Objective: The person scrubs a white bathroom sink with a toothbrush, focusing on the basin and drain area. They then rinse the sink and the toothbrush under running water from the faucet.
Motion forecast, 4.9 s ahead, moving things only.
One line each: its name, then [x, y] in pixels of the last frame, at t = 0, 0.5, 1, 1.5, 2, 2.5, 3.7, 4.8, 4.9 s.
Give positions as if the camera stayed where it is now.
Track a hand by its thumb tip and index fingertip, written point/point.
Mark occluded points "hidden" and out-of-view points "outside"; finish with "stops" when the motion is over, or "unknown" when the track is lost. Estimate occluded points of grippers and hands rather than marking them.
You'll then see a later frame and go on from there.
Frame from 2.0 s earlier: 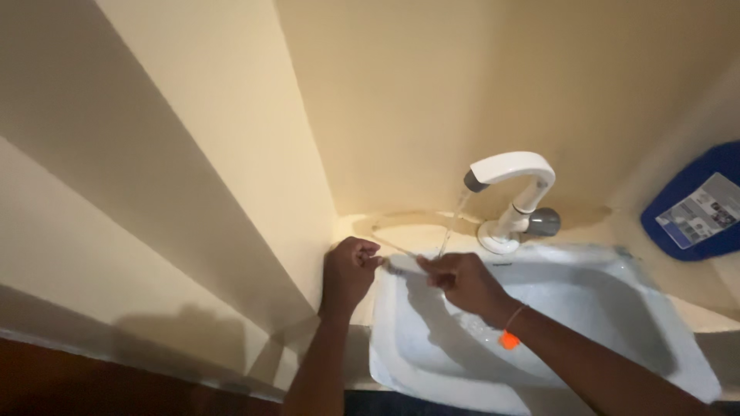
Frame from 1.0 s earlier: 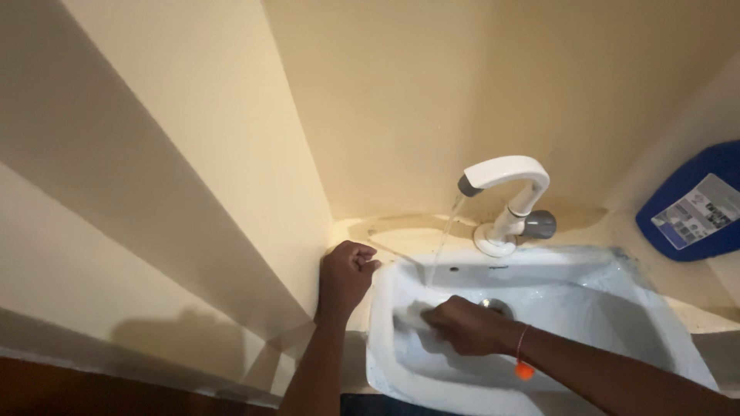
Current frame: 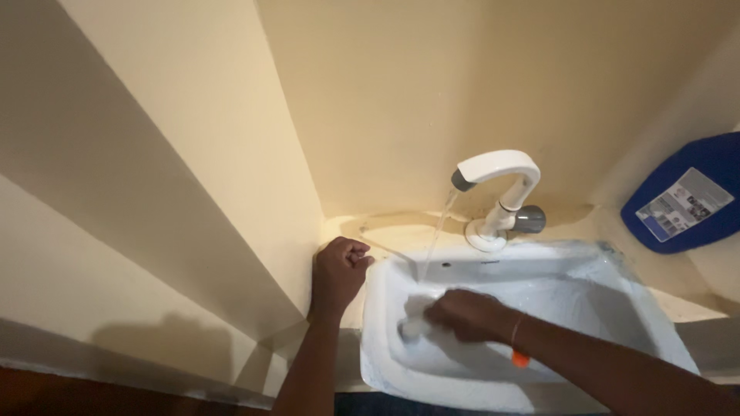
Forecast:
white scrubbing toothbrush with grey bristles: [424, 324] [419, 325] [414, 296] [399, 274] [397, 319] [399, 331] [464, 268] [503, 280] [503, 279]
white swivel faucet spout: [501, 163] [501, 163] [501, 163] [501, 163] [501, 163] [501, 163] [501, 163] [529, 183] [530, 182]
left hand: [371, 260]/[365, 250] [371, 258]/[364, 250] [371, 258]/[364, 250] [371, 258]/[366, 252] [370, 258]/[364, 249] [368, 258]/[362, 248] [436, 163]/[441, 174] [536, 200]/[513, 188] [539, 197]/[517, 186]
right hand: [445, 321]/[443, 321] [437, 320]/[435, 319] [429, 313]/[425, 306] [419, 296]/[396, 277] [427, 312]/[399, 299] [433, 323]/[400, 307] [471, 271]/[465, 279] [514, 283]/[503, 295] [515, 281]/[504, 294]

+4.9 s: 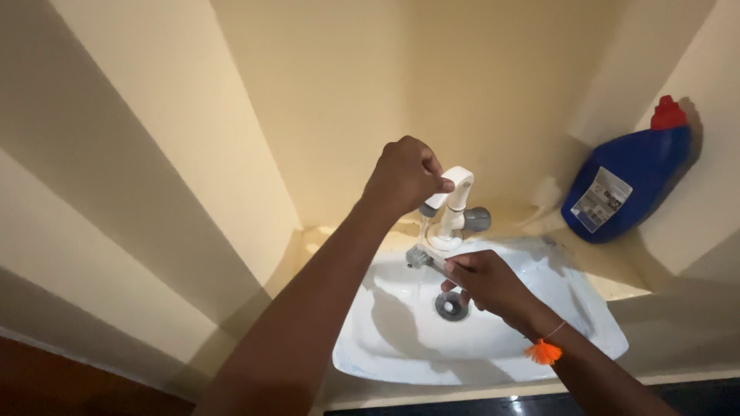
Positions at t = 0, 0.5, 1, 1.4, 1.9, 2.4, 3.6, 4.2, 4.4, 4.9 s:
white scrubbing toothbrush with grey bristles: [438, 266] [463, 291] [510, 289] [460, 262] [444, 267] [469, 278] [362, 328] [354, 333] [374, 320] [381, 335]
white swivel faucet spout: [456, 180] [451, 179] [449, 205] [454, 206] [461, 199] [460, 206] [451, 174] [431, 174] stops
left hand: [450, 189]/[433, 181] [418, 174]/[459, 191] [443, 196]/[466, 197] [446, 199]/[472, 198] [467, 192]/[484, 191] [468, 194]/[476, 179] [465, 176]/[462, 149] [293, 353]/[346, 332] [289, 340]/[340, 327] [330, 345]/[321, 321]
right hand: [447, 267]/[441, 280] [469, 301]/[469, 291] [502, 308]/[496, 278] [471, 265]/[459, 256] [464, 277]/[458, 279] [469, 288]/[475, 281] [374, 344]/[368, 327] [373, 339]/[362, 326] [376, 335]/[369, 321] [392, 328]/[387, 311]

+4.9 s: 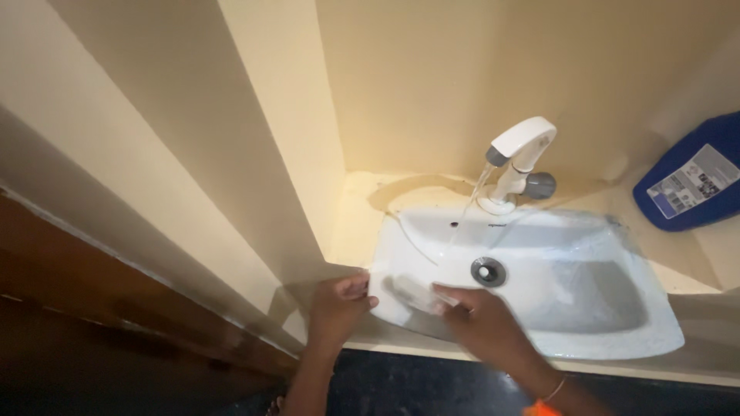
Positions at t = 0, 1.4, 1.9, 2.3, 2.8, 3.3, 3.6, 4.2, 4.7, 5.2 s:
white scrubbing toothbrush with grey bristles: [432, 299] [404, 279] [486, 273] [551, 285] [531, 296] [523, 297] [504, 294] [421, 310] [448, 351] [476, 370]
left hand: [375, 300]/[367, 275] [364, 294]/[365, 292] [378, 260]/[379, 265] [458, 229]/[469, 225] [428, 276]/[425, 296] [421, 299]/[402, 296] [385, 280]/[389, 260] [368, 298]/[380, 259] [367, 303]/[380, 260] [366, 311]/[379, 269]
right hand: [447, 295]/[441, 277] [418, 298]/[411, 289] [496, 280]/[490, 265] [563, 293]/[546, 291] [543, 303]/[528, 314] [532, 314]/[526, 302] [513, 293]/[499, 303] [446, 318]/[445, 334] [453, 400]/[450, 347] [449, 412]/[447, 362]

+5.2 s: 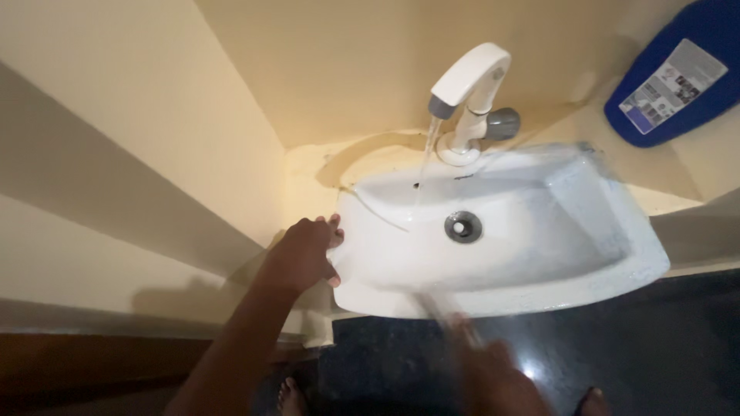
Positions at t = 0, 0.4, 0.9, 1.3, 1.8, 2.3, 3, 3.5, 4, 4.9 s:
white scrubbing toothbrush with grey bristles: [453, 317] [385, 324] [384, 324] [481, 307] [470, 263] [457, 313] [476, 309] [495, 287] [532, 296] [575, 294]
left hand: [332, 285]/[338, 239] [329, 285]/[330, 248] [326, 289]/[330, 250] [342, 262]/[337, 236] [409, 161]/[419, 168] [396, 318]/[399, 274] [386, 315]/[374, 277] [402, 184]/[416, 187] [510, 232]/[516, 248] [390, 184]/[395, 193]
right hand: [433, 361]/[424, 315] [406, 371]/[399, 321] [394, 378]/[395, 340] [496, 353]/[494, 316] [484, 282]/[478, 269] [476, 361]/[466, 319] [472, 351]/[466, 309] [502, 327]/[497, 288] [554, 330]/[550, 294] [568, 326]/[548, 287]

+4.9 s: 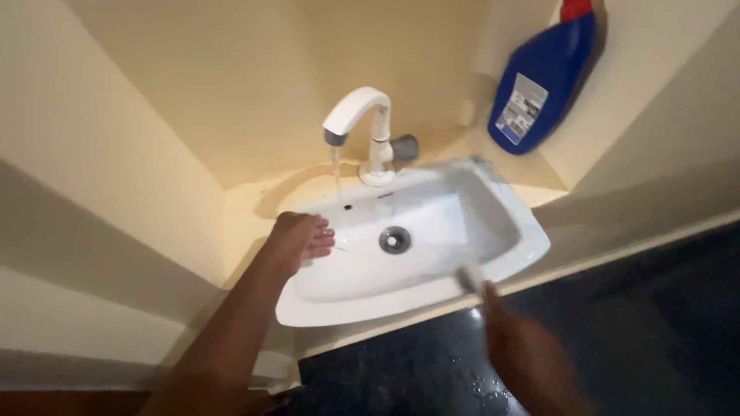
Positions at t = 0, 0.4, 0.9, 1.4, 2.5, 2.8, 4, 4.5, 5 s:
white scrubbing toothbrush with grey bristles: [481, 287] [485, 286] [498, 281] [518, 275] [367, 307] [515, 259] [459, 270] [519, 266] [473, 185]
white swivel faucet spout: [360, 104] [360, 104] [360, 104] [360, 104] [360, 104] [360, 104] [361, 111] [417, 113] [424, 86]
left hand: [321, 218]/[328, 226] [354, 206]/[366, 207] [485, 210]/[485, 229] [337, 222]/[338, 225] [293, 222]/[296, 217] [289, 224]/[293, 218] [326, 109]/[341, 89] [416, 111]/[426, 88] [444, 94]/[427, 66]
right hand: [478, 316]/[462, 285] [498, 312]/[493, 279] [527, 311]/[514, 271] [529, 307]/[519, 301] [442, 290]/[449, 310] [514, 283]/[510, 279] [468, 280]/[464, 268] [524, 279]/[521, 264] [468, 196]/[481, 189]

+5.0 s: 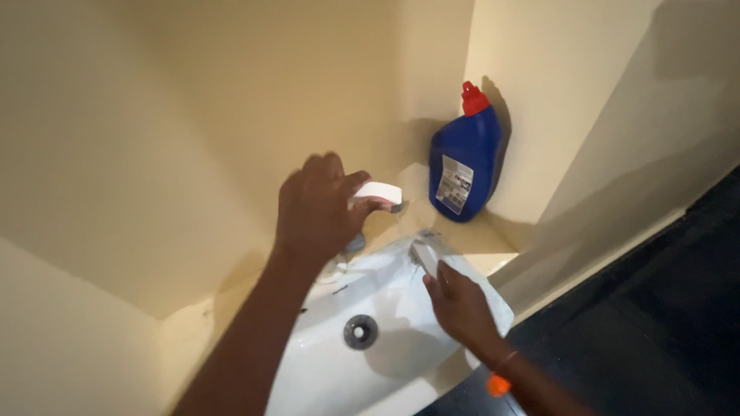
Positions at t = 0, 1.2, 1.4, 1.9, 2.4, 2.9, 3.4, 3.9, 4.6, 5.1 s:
white scrubbing toothbrush with grey bristles: [432, 265] [412, 275] [382, 290] [413, 283] [395, 286] [412, 269] [431, 261] [437, 255] [418, 255] [417, 263]
left hand: [387, 205]/[366, 182] [391, 195]/[364, 194] [393, 192]/[367, 189] [390, 192]/[367, 187] [388, 195]/[364, 191] [385, 194]/[363, 191] [383, 189]/[361, 189] stops
right hand: [430, 277]/[440, 265] [402, 286]/[400, 285] [385, 301]/[385, 282] [408, 289]/[405, 282] [409, 294]/[404, 293] [406, 288]/[410, 288] [399, 288]/[399, 284] [425, 274]/[429, 269] [415, 278]/[423, 266] [406, 276]/[422, 267]

